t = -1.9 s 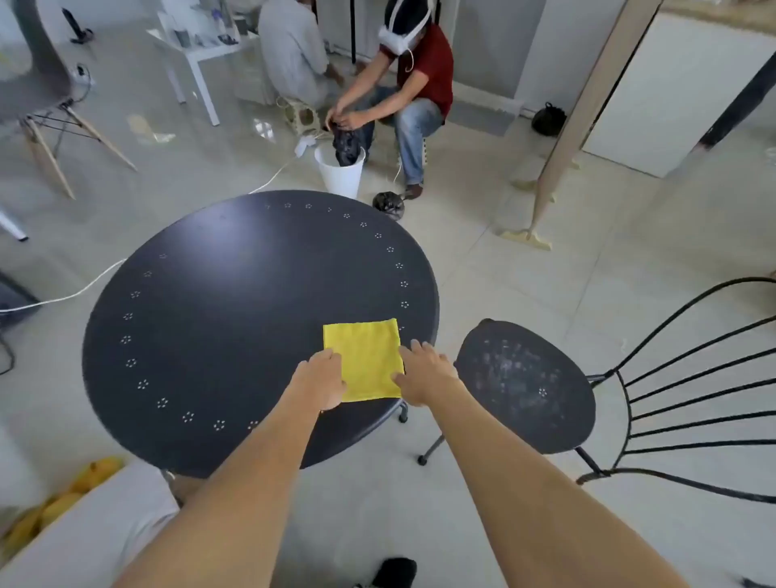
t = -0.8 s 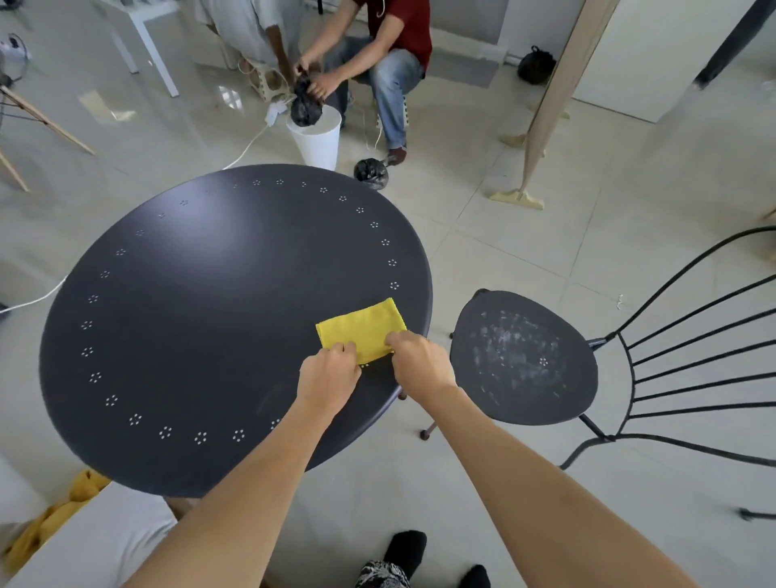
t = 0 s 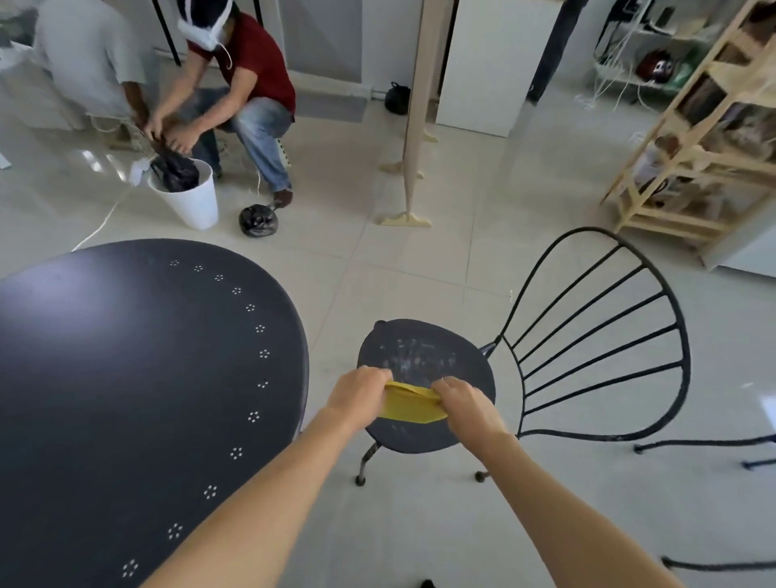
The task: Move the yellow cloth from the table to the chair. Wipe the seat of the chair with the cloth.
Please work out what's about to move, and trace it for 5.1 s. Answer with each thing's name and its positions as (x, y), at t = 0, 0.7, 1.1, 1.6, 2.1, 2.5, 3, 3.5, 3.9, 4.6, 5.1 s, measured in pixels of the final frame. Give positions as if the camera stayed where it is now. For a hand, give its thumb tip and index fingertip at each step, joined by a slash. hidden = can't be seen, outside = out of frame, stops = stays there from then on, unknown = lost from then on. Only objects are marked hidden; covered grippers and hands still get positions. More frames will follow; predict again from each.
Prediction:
yellow cloth: (411, 402) (424, 385) (431, 358) (424, 380) (420, 379) (422, 378) (415, 360) (432, 410) (443, 362) (445, 407) (462, 354)
left hand: (375, 384)/(383, 388) (396, 369)/(408, 370) (402, 343)/(412, 348) (397, 397)/(408, 386) (366, 377)/(356, 369) (359, 374)/(360, 381) stops
right hand: (457, 407)/(437, 392) (461, 382)/(444, 374) (468, 349)/(452, 337) (449, 404)/(440, 395) (411, 377)/(417, 358) (403, 378)/(411, 353) (395, 359)/(403, 337) (413, 409)/(412, 385) (422, 360)/(427, 341) (425, 405)/(426, 381) (443, 351)/(448, 333)

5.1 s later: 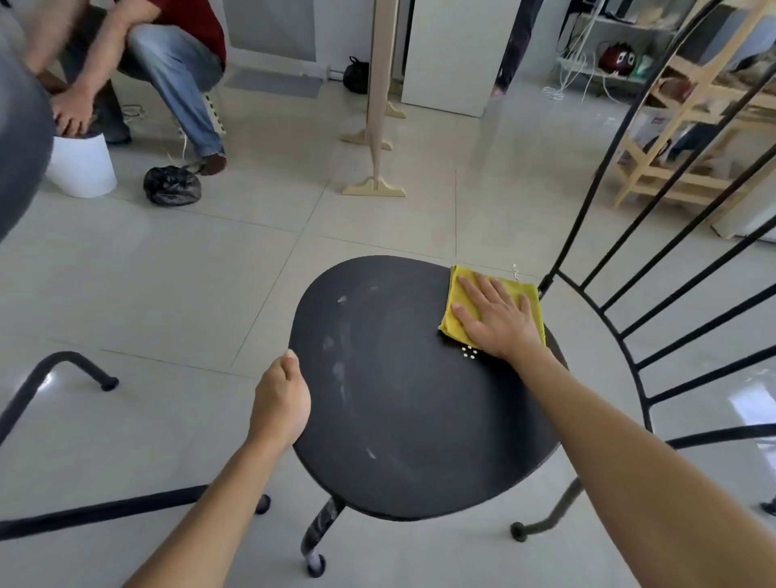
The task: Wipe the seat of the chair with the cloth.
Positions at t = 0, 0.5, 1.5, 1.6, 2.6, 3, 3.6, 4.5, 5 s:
yellow cloth: (492, 310) (385, 288) (433, 465) (467, 458) (409, 354) (515, 365) (426, 285) (365, 413) (464, 469)
left hand: (282, 350)/(296, 366) (285, 351)/(288, 349) (281, 348)/(301, 379) (281, 349)/(296, 373) (279, 345)/(299, 384) (280, 345)/(298, 375) (282, 347)/(290, 351) (280, 348)/(310, 363) (283, 349)/(287, 362)
right hand: (456, 305)/(462, 277) (346, 285)/(346, 257) (380, 485)/(376, 414) (420, 476)/(413, 409) (362, 364)/(364, 318) (473, 370)/(475, 324) (387, 277)/(398, 251) (311, 431)/(308, 372) (422, 489)/(410, 423)

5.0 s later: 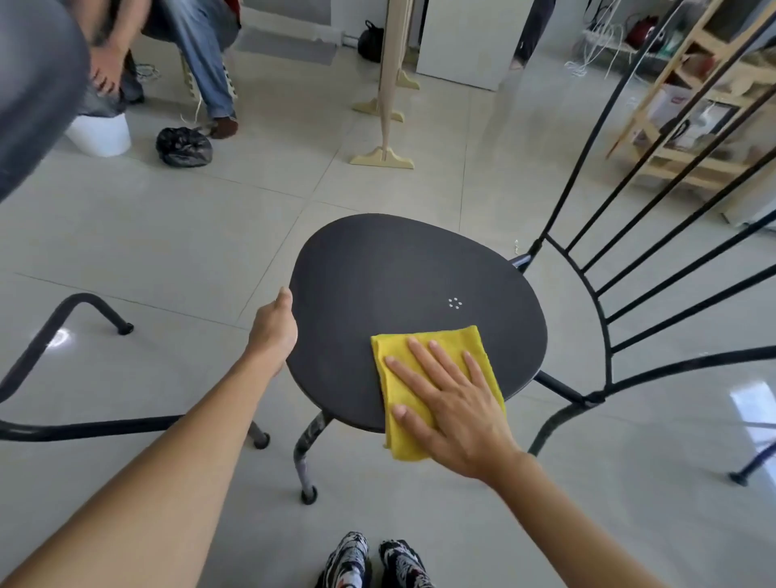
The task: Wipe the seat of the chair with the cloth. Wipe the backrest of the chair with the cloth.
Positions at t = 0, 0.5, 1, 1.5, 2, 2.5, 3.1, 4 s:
yellow cloth: (436, 390) (481, 354) (481, 352) (532, 341) (617, 453) (711, 407) (621, 371) outside
left hand: (284, 287)/(288, 303) (283, 288)/(292, 315) (322, 286)/(304, 259) (469, 316)/(464, 284) (515, 341)/(512, 308) stops
right hand: (399, 404)/(392, 352) (445, 344)/(443, 310) (452, 339)/(448, 309) (565, 331)/(547, 326) (675, 457)/(629, 436) outside/(738, 383) (631, 356)/(629, 348) outside

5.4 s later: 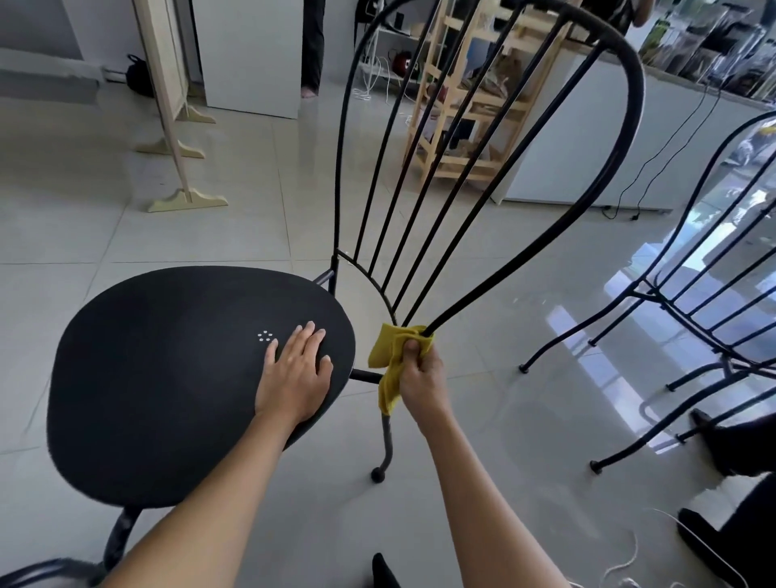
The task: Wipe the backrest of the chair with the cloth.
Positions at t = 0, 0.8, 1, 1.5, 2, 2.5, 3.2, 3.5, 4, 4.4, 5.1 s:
yellow cloth: (398, 359) (405, 398) (384, 357) (397, 255) (390, 262) (383, 287) (470, 99) (425, 184) (392, 286) (420, 205) (401, 92)
left hand: (324, 354)/(319, 325) (322, 353)/(317, 324) (317, 353)/(312, 322) (315, 352)/(311, 322) (314, 353)/(313, 322) (317, 345)/(303, 312) (317, 343)/(303, 312) (318, 345)/(303, 312) (316, 343)/(300, 310) (313, 346)/(302, 313) (314, 321)/(304, 289)
right hand: (411, 337)/(402, 353) (425, 360)/(412, 384) (394, 314)/(390, 328) (397, 247)/(379, 214) (386, 289)/(378, 247) (381, 316)/(366, 275) (458, 130)/(462, 59) (417, 220)/(415, 160) (378, 309)/(372, 267) (417, 241)/(407, 179) (426, 119)/(408, 59)

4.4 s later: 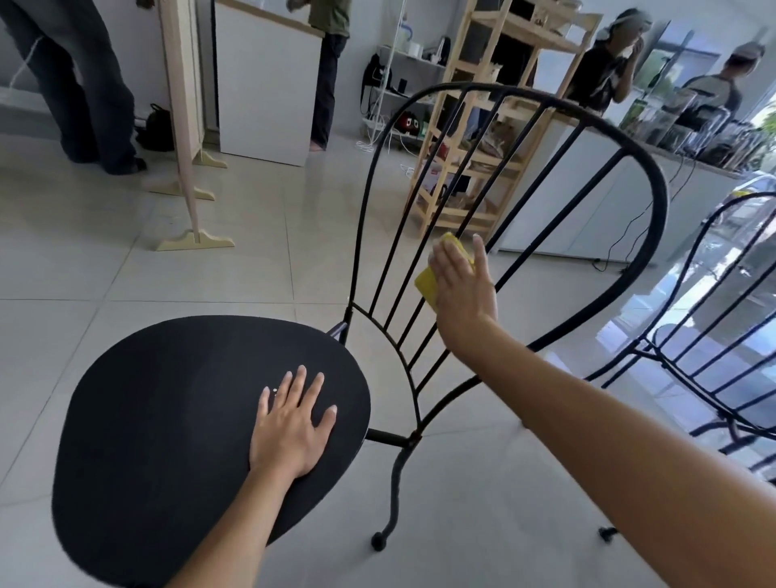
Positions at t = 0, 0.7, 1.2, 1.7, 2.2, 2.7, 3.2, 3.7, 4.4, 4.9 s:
yellow cloth: (441, 269) (430, 170) (426, 181) (391, 283) (407, 231) (453, 140) (397, 257) (382, 297) (368, 421) (373, 430)
left hand: (331, 405)/(318, 368) (331, 379)/(319, 342) (330, 373)/(318, 338) (330, 373)/(318, 338) (332, 373)/(320, 339) (331, 373)/(319, 339) (334, 372)/(320, 340) (332, 371)/(320, 340) (320, 423)/(311, 382) (318, 412)/(312, 379)
right hand: (437, 303)/(430, 245) (451, 195)/(438, 143) (407, 214)/(414, 161) (370, 311)/(367, 270) (409, 262)/(389, 219) (437, 175)/(436, 128) (385, 289)/(379, 250) (376, 329)/(366, 295) (368, 437)/(376, 406) (399, 453)/(385, 443)

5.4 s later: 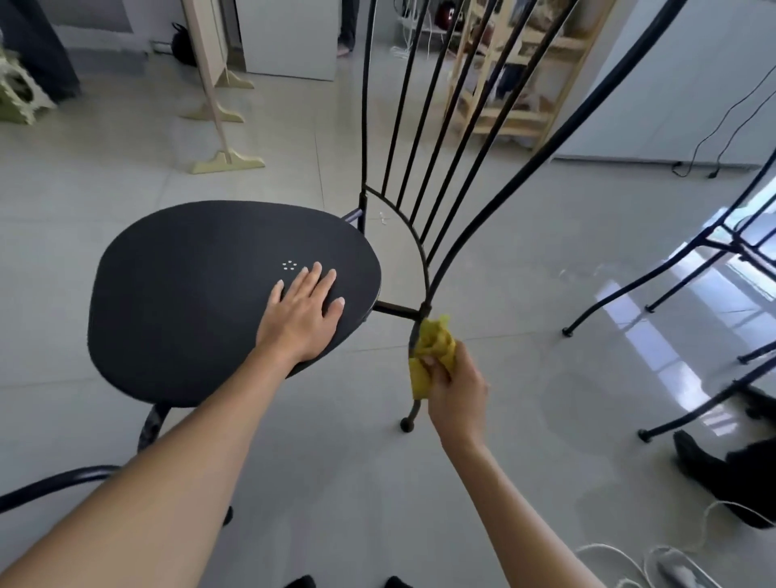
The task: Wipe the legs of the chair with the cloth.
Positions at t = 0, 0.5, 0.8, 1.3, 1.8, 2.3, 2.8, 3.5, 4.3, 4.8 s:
yellow cloth: (430, 354) (411, 307) (413, 312) (412, 315) (407, 326) (406, 387) (407, 408) (417, 313) (406, 393) (419, 412)
left hand: (337, 296)/(330, 266) (356, 282)/(346, 254) (355, 282)/(346, 254) (382, 283)/(374, 252) (387, 283)/(382, 251) stops
right hand: (436, 356)/(434, 356) (404, 303)/(412, 297) (410, 305)/(406, 302) (405, 313)/(402, 301) (402, 326)/(398, 312) (405, 392)/(400, 382) (408, 415)/(404, 404) (413, 305)/(411, 294) (405, 397)/(406, 389) (411, 411)/(419, 410)

